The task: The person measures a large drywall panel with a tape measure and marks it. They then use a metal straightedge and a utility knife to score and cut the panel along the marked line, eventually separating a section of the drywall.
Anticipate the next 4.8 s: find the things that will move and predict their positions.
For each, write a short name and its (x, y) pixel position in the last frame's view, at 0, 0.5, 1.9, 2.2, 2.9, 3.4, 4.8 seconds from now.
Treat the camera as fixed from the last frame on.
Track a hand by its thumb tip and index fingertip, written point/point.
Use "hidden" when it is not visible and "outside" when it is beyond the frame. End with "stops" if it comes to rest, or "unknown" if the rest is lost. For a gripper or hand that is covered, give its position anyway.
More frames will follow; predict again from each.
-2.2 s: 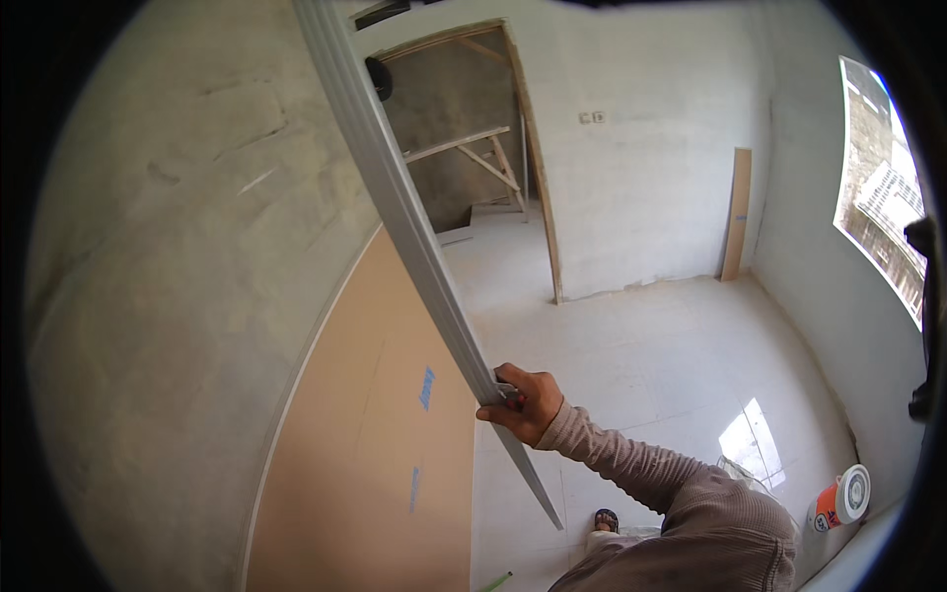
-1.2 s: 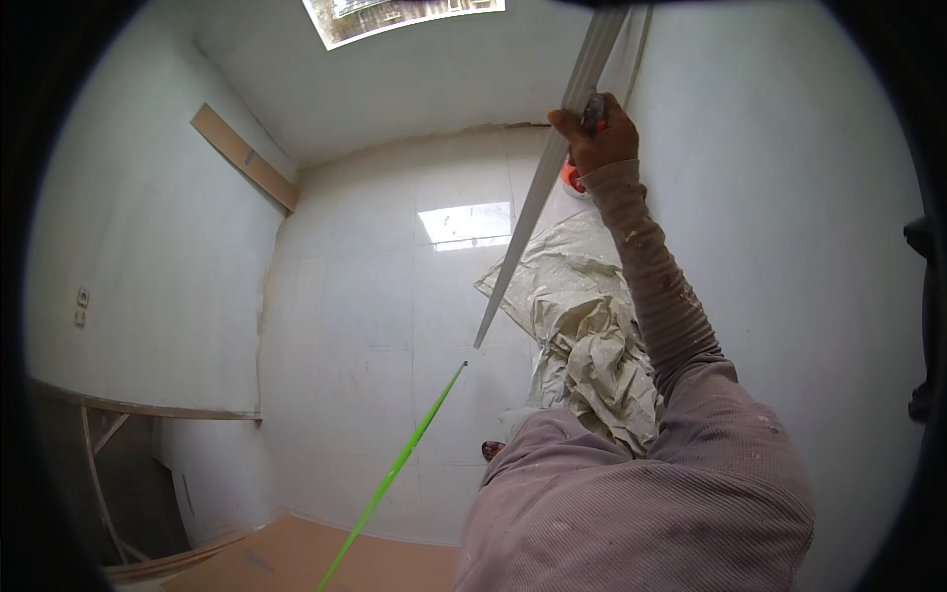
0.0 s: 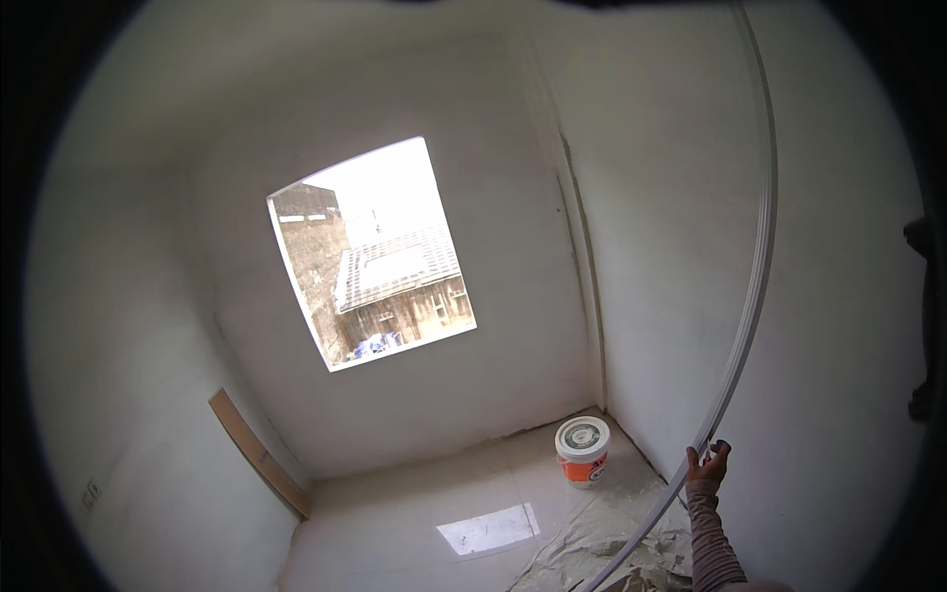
right hand: (693, 447)/(717, 442) outside unknown

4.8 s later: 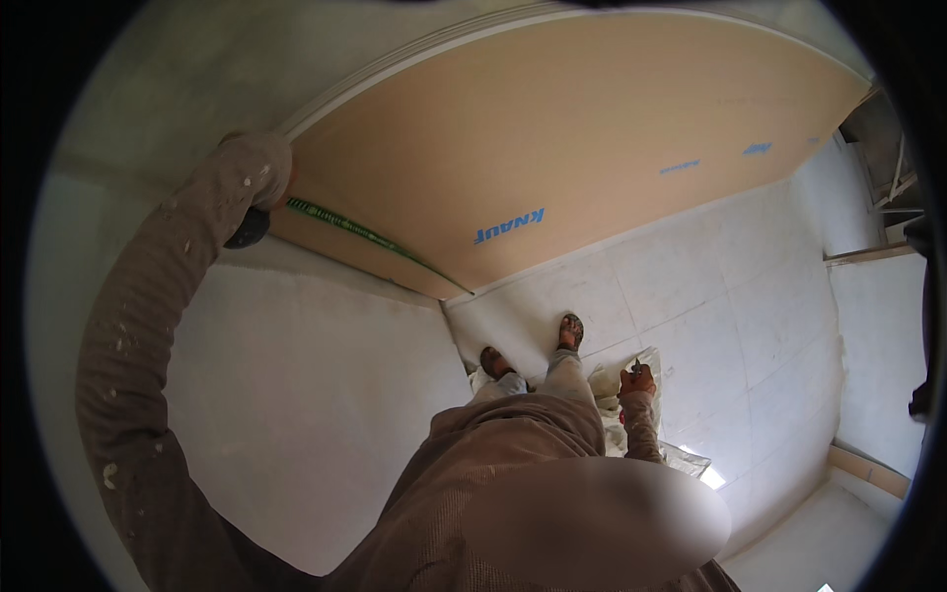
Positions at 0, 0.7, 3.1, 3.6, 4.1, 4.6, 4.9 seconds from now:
green tape measure with black case: (250, 226) (254, 227) hidden hidden (348, 284) (433, 263) (427, 264)
red utility knife: (635, 376) (640, 376) (483, 289) stops
right hand: (622, 372)/(633, 368) (628, 373)/(638, 371) (476, 294)/(478, 289) (475, 294)/(477, 289) (480, 294)/(480, 288) stops

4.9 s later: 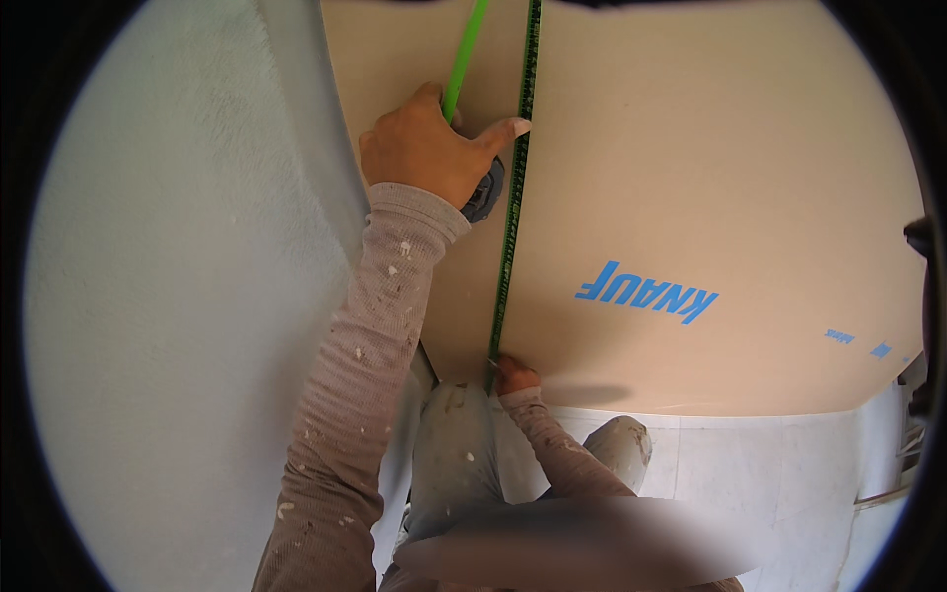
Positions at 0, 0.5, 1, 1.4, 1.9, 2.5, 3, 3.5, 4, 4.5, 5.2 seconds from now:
green tape measure with black case: (482, 189) (492, 199) (534, 259) (534, 263) (542, 270) (551, 268) (562, 284) (569, 286) (569, 265) (569, 291) (582, 295)
red utility knife: (497, 366) (516, 368) (534, 375) (520, 374) (525, 376) (603, 396) (628, 195) (621, 181) (623, 180) (618, 179) (665, 86)
left hand: (523, 131)/(444, 135) (515, 148)/(457, 149) (561, 214)/(506, 200) (566, 223)/(507, 214) (568, 234)/(520, 222) (561, 230)/(526, 222) (569, 227)/(545, 233) (569, 231)/(551, 238) (570, 232)/(552, 242) (568, 237)/(552, 245) (572, 231)/(562, 240)
right hand: (501, 372)/(500, 365) (517, 371)/(518, 365) (536, 376)/(537, 371) (526, 374)/(529, 370) (533, 374)/(534, 373) (590, 368)/(591, 368) (637, 204)/(645, 197) (634, 193)/(638, 187) (634, 191)/(637, 183) (642, 198)/(639, 187) (688, 106)/(676, 83)

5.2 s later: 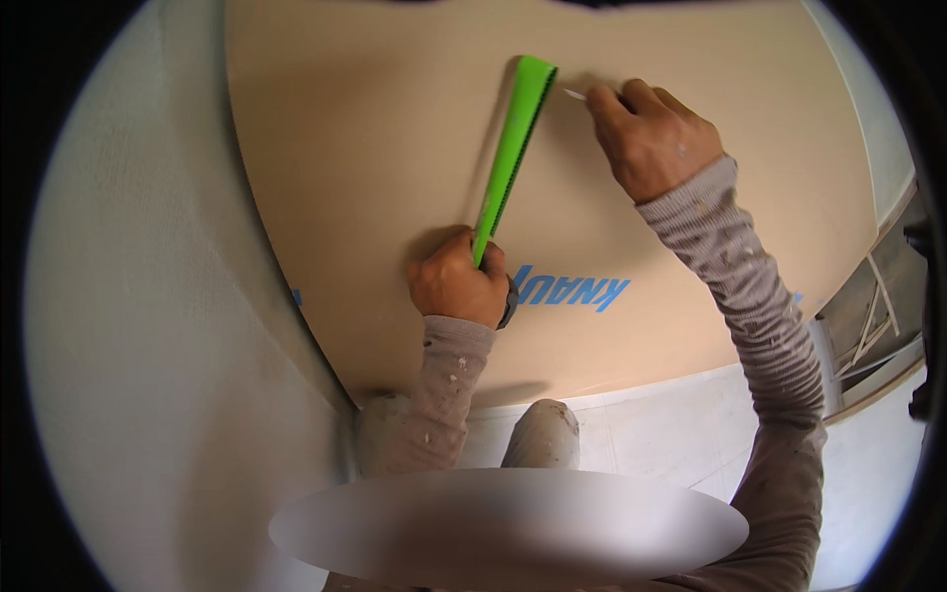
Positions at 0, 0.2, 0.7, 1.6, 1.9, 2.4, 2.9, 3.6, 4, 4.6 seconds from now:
green tape measure with black case: (505, 300) (502, 301) (502, 302) (502, 305) (499, 304) (490, 345) (466, 448) outside hidden (827, 339)
red utility knife: (589, 101) (568, 112) (555, 101) (547, 98) (539, 97) (650, 286) (585, 475) (656, 570) outside (816, 486)
left hand: (489, 240)/(479, 249) (485, 247)/(478, 254) (486, 241)/(475, 254) (485, 244)/(477, 258) (484, 242)/(474, 255) (486, 284)/(476, 297) (481, 370)/(461, 387) outside unknown
right hand: (610, 119)/(600, 98) (597, 130)/(581, 100) (592, 117)/(571, 89) (591, 116)/(569, 90) (575, 116)/(554, 90) (621, 280)/(636, 285) (564, 438)/(558, 452) (676, 516)/(654, 525) (708, 521)/(668, 526) (840, 474)/(818, 471)

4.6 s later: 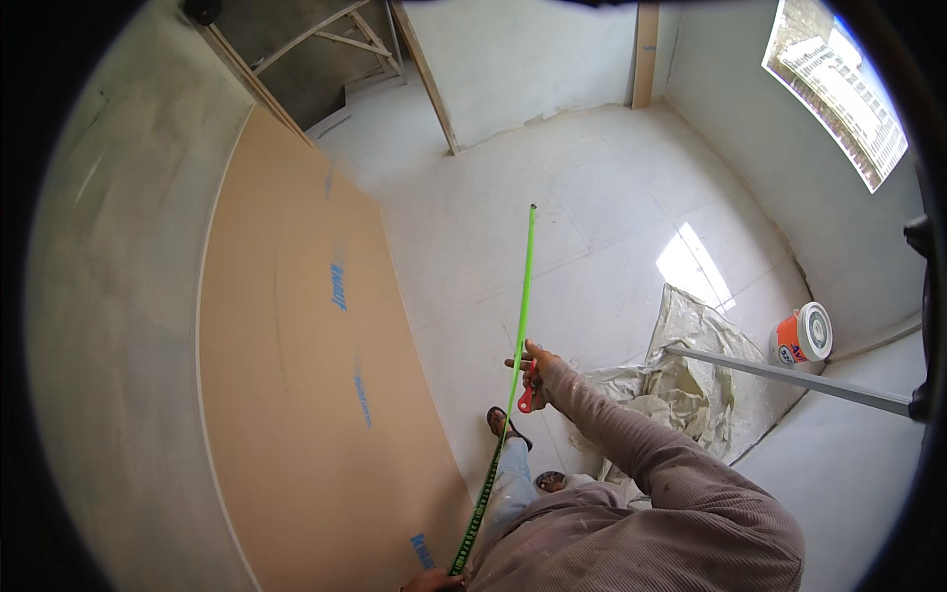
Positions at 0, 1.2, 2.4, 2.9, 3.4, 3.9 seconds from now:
green tape measure with black case: (456, 570) (524, 220) (742, 151) (827, 207) (842, 281) (811, 322)
red utility knife: (528, 385) (586, 220) (752, 211) (826, 217) (841, 280) (784, 280)
left hand: (449, 574)/(456, 576) (548, 217)/(551, 224) (758, 164)/(754, 164) (839, 219)/(838, 221) (845, 286)/(840, 291) (806, 326)/(814, 316)
right hand: (526, 339)/(517, 354) (576, 192)/(579, 203) (766, 209)/(761, 212) (830, 201)/(826, 219) (840, 273)/(843, 284) (792, 273)/(780, 280)

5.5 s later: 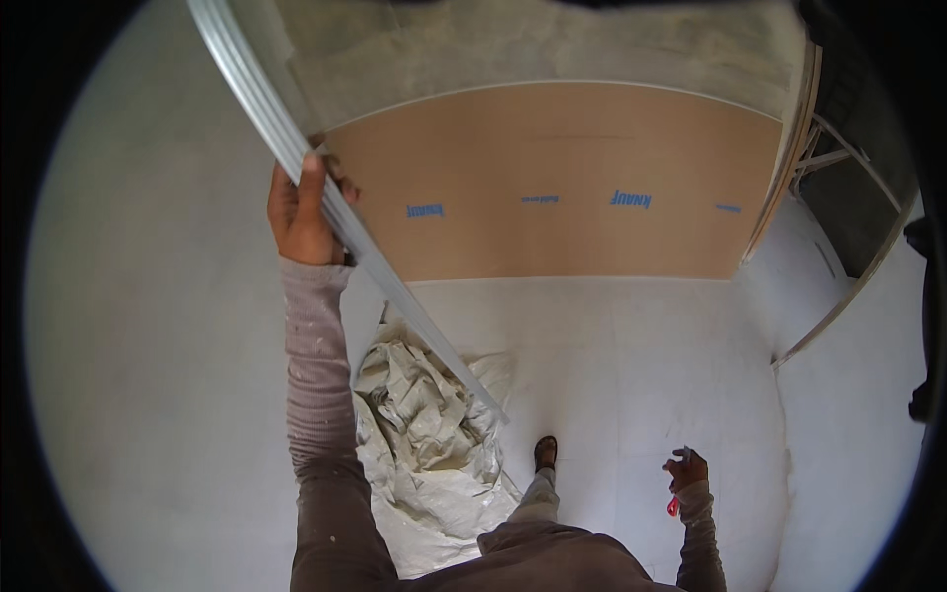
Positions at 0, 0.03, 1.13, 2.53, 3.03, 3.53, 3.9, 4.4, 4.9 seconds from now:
long metal straightedge: (329, 204) (349, 162) (602, 168) (536, 208) (520, 178) (520, 173) stops
red utility knife: (679, 482) (676, 465) (759, 287) (693, 211) hidden hidden hidden hidden hidden
left hand: (293, 180)/(303, 166) (328, 133)/(339, 122) (622, 142)/(615, 147) (514, 192)/(515, 203) (501, 174)/(482, 184) (505, 168)/(483, 178) stops
right hand: (669, 492)/(672, 481) (668, 466)/(671, 455) (765, 271)/(763, 278) (697, 189)/(696, 199) unknown

